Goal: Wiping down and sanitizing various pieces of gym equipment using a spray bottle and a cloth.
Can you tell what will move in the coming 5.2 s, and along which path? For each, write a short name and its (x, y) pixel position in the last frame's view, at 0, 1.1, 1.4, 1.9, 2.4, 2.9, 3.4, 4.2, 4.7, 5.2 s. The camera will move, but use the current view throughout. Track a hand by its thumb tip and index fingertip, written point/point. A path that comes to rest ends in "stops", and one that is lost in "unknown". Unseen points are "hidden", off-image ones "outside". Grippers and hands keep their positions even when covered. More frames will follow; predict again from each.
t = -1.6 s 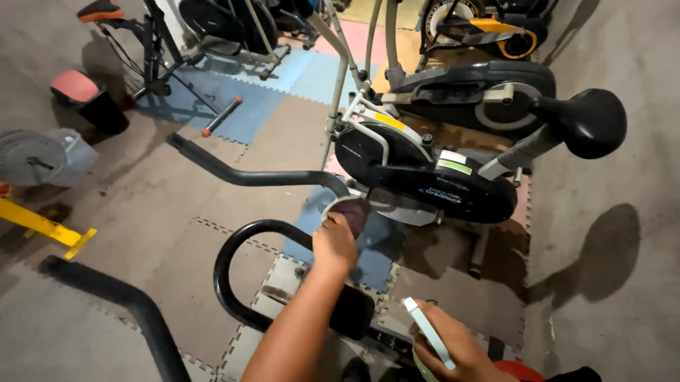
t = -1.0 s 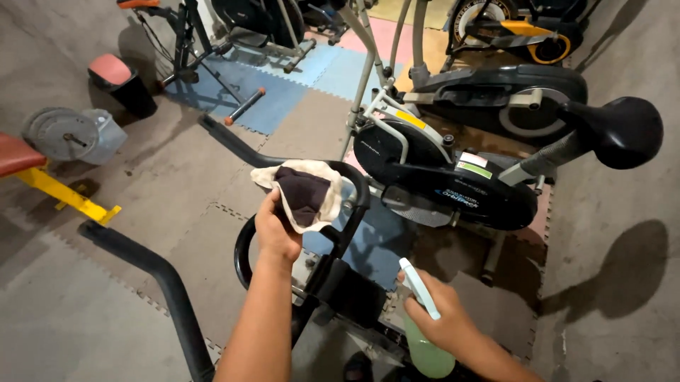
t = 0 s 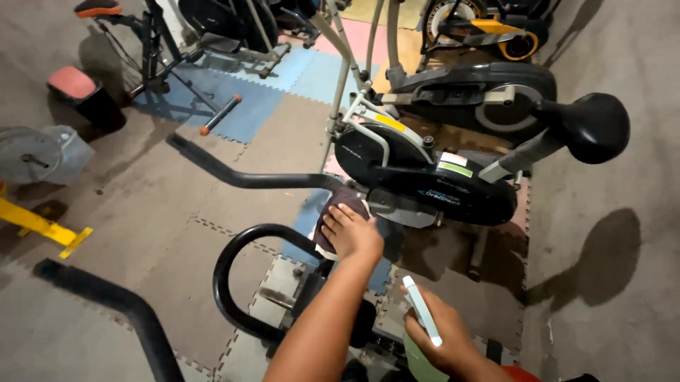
dark purple cloth with cream edge: (340, 221) (349, 200) (331, 220) (342, 210) (348, 213) (335, 219) (337, 281) (363, 306) (355, 332) (359, 353)
green spray bottle with pale blue trigger head: (423, 334) (435, 339) (423, 336) (426, 344) (429, 351) (437, 352) (436, 368) outside outside outside
left hand: (373, 219)/(338, 206) (348, 207)/(335, 208) (362, 248)/(355, 219) (354, 217)/(354, 190) (348, 232)/(339, 201) (326, 226)/(328, 219) (374, 307)/(360, 268) (395, 331)/(374, 292) (387, 358)/(372, 321) outside/(377, 344)
right hand: (410, 323)/(403, 292) (422, 334)/(416, 303) (409, 334)/(406, 298) (414, 343)/(404, 308) (415, 350)/(405, 316) (423, 355)/(411, 321) (426, 365)/(410, 326) outside/(412, 348) outside/(406, 371) outside/(407, 358)

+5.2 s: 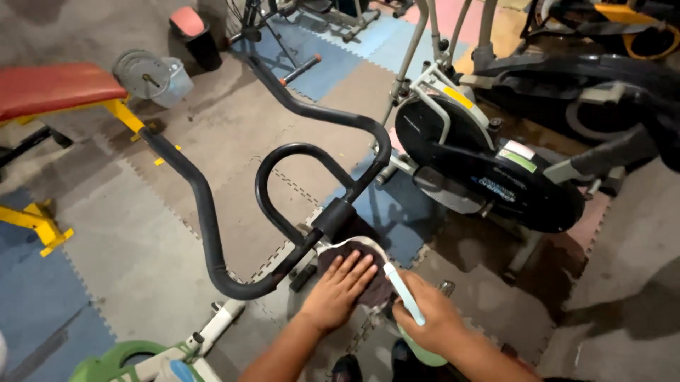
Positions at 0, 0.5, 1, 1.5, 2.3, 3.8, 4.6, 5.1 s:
dark purple cloth with cream edge: (356, 270) (295, 239) (338, 234) (367, 246) (361, 248) (338, 205) (258, 270) (215, 279)
green spray bottle with pale blue trigger head: (413, 317) (394, 328) (403, 334) (398, 342) (405, 340) (407, 326) (372, 314) (359, 307)
left hand: (356, 295)/(373, 266) (286, 244)/(298, 249) (363, 262)/(359, 228) (385, 276)/(388, 242) (371, 273)/(380, 244) (352, 217)/(332, 197) (259, 283)/(261, 260) (177, 284)/(201, 266)
right hand: (399, 306)/(391, 273) (378, 313)/(375, 279) (388, 322)/(387, 289) (387, 334)/(381, 302) (396, 336)/(390, 304) (396, 319)/(387, 287) (362, 313)/(348, 285) (349, 310)/(326, 283)

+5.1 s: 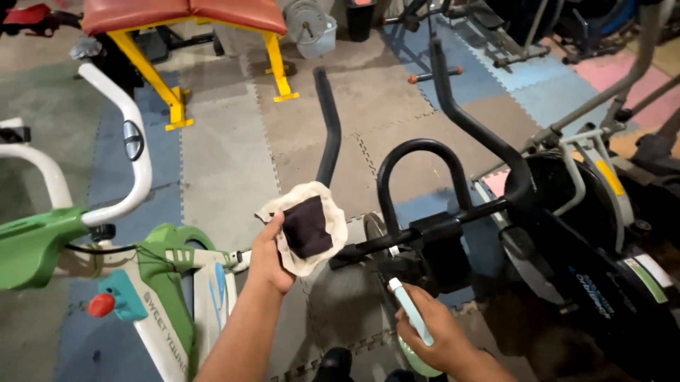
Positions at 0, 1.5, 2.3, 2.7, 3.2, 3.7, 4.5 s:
dark purple cloth with cream edge: (306, 227) (306, 94) (382, 66) (408, 58) (467, 77) (484, 114) (437, 24)
green spray bottle with pale blue trigger head: (416, 329) (364, 197) (405, 182) (405, 169) (432, 164) (411, 189) (399, 80)
left hand: (278, 214)/(299, 209) (288, 86)/(301, 87) (373, 51)/(381, 61) (404, 37)/(417, 58) (464, 49)/(483, 80) (486, 84)/(499, 120) outside/(448, 34)
right hand: (404, 325)/(395, 288) (355, 190)/(359, 162) (401, 161)/(397, 172) (388, 163)/(405, 148) (425, 151)/(455, 144) (415, 173)/(448, 163) (395, 77)/(429, 64)

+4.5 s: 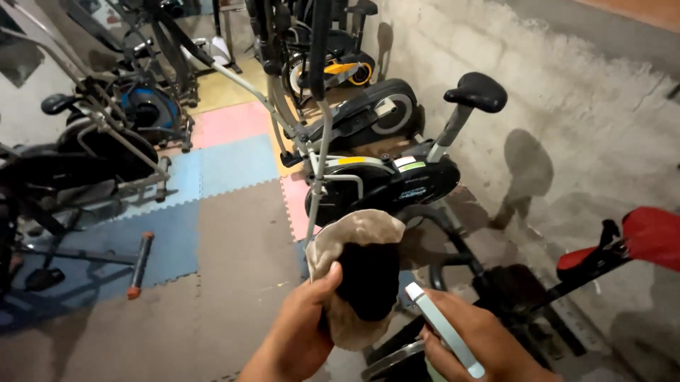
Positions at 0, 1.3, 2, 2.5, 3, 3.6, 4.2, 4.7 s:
dark purple cloth with cream edge: (359, 277) (173, 324) (205, 247) (235, 215) (259, 196) (310, 200) (340, 190) (364, 211)
green spray bottle with pale blue trigger head: (445, 340) (229, 378) (224, 294) (259, 289) (253, 292) (292, 361) (283, 288) (298, 260)
left hand: (335, 268)/(362, 265) (142, 325)/(190, 321) (187, 241)/(215, 248) (226, 200)/(246, 215) (258, 176)/(274, 192) (305, 186)/(319, 198) (332, 184)/(347, 196) (362, 199)/(373, 218)
right hand: (429, 344)/(412, 295) (220, 372)/(227, 324) (218, 296)/(226, 266) (250, 291)/(273, 262) (251, 290)/(282, 271) (289, 352)/(313, 344) (276, 284)/(306, 275) (301, 252)/(324, 255)

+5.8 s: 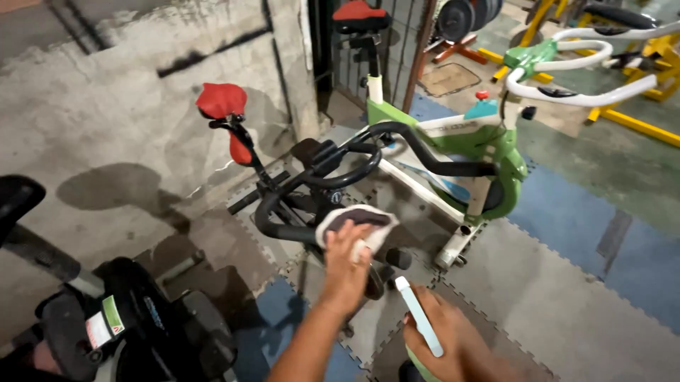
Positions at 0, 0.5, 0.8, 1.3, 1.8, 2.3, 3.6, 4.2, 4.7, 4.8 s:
dark purple cloth with cream edge: (355, 228) (336, 224) (359, 234) (264, 219) (309, 225) (292, 248) (352, 247) (325, 239) (349, 276) (301, 261)
green spray bottle with pale blue trigger head: (421, 331) (418, 328) (413, 329) (422, 333) (417, 330) (413, 334) (420, 347) stops
left hand: (367, 249)/(369, 229) (353, 233)/(357, 217) (362, 242)/(384, 229) (278, 219)/(279, 220) (346, 246)/(325, 222) (293, 273)/(288, 261) (364, 245)/(341, 239) (324, 231)/(323, 234) (326, 269)/(331, 258) (291, 270)/(295, 248)
right hand: (411, 330)/(405, 291) (410, 327)/(401, 288) (404, 330)/(395, 288) (412, 341)/(409, 298) (409, 332)/(400, 291) (405, 334)/(397, 293) (415, 357)/(408, 313) (416, 358)/(406, 315) (414, 356)/(406, 313) (411, 357)/(405, 316)

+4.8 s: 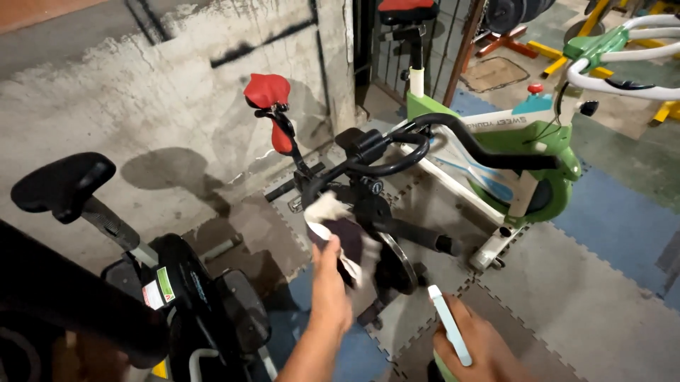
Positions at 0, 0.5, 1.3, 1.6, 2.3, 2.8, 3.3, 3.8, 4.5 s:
dark purple cloth with cream edge: (340, 238) (430, 220) (331, 211) (334, 179) (306, 200) (301, 211) (302, 206) (320, 202) (317, 196)
green spray bottle with pale blue trigger head: (450, 336) (462, 345) (438, 343) (404, 308) (387, 310) (363, 294) (357, 284) (377, 290) (405, 299)
left hand: (332, 244)/(334, 227) (451, 225)/(461, 218) (362, 221)/(351, 207) (356, 200)/(356, 181) (325, 209)/(317, 200) (285, 220)/(299, 211) (286, 209)/(306, 210) (347, 208)/(322, 186) (316, 194)/(321, 202)
right hand: (442, 341)/(438, 302) (456, 351)/(450, 319) (423, 342)/(427, 310) (394, 310)/(388, 265) (380, 316)/(371, 278) (353, 287)/(343, 266) (346, 276)/(339, 255) (367, 288)/(364, 262) (393, 297)/(393, 275)

